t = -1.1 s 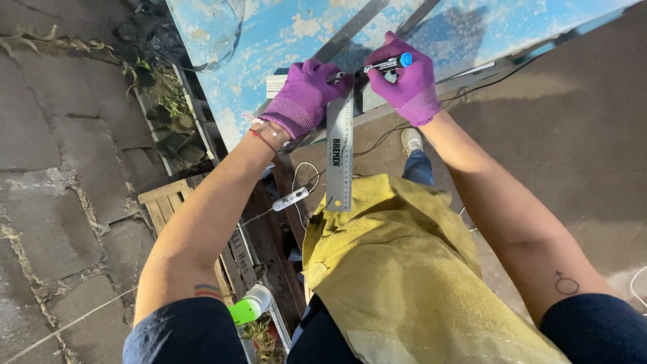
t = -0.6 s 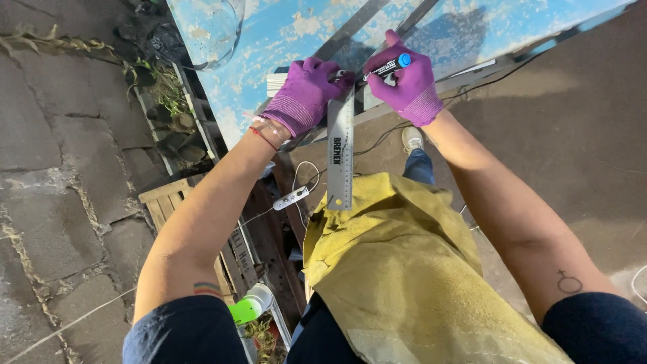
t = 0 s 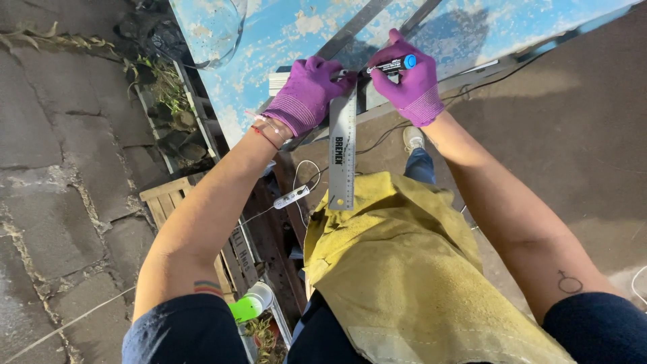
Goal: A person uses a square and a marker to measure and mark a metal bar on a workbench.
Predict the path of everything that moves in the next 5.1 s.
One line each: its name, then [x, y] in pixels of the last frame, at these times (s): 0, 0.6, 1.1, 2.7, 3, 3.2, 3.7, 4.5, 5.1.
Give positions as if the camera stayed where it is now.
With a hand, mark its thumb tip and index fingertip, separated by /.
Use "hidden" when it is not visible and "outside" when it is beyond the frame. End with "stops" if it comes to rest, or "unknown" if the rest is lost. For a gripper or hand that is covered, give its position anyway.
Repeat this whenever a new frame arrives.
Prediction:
metal Bremen try square: [342, 129] [342, 130] [344, 131] hidden [232, 47] [223, 80] [270, 54] [305, 26] [305, 26]
black marker with blue end: [391, 65] [399, 59] [396, 64] [428, 38] [428, 41] [430, 41] [471, 20] outside outside
right hand: [371, 64]/[371, 65] [378, 62]/[374, 63] [375, 63]/[374, 71] [438, 31]/[420, 35] [427, 34]/[419, 40] [421, 33]/[419, 44] [459, 22]/[448, 8] outside outside

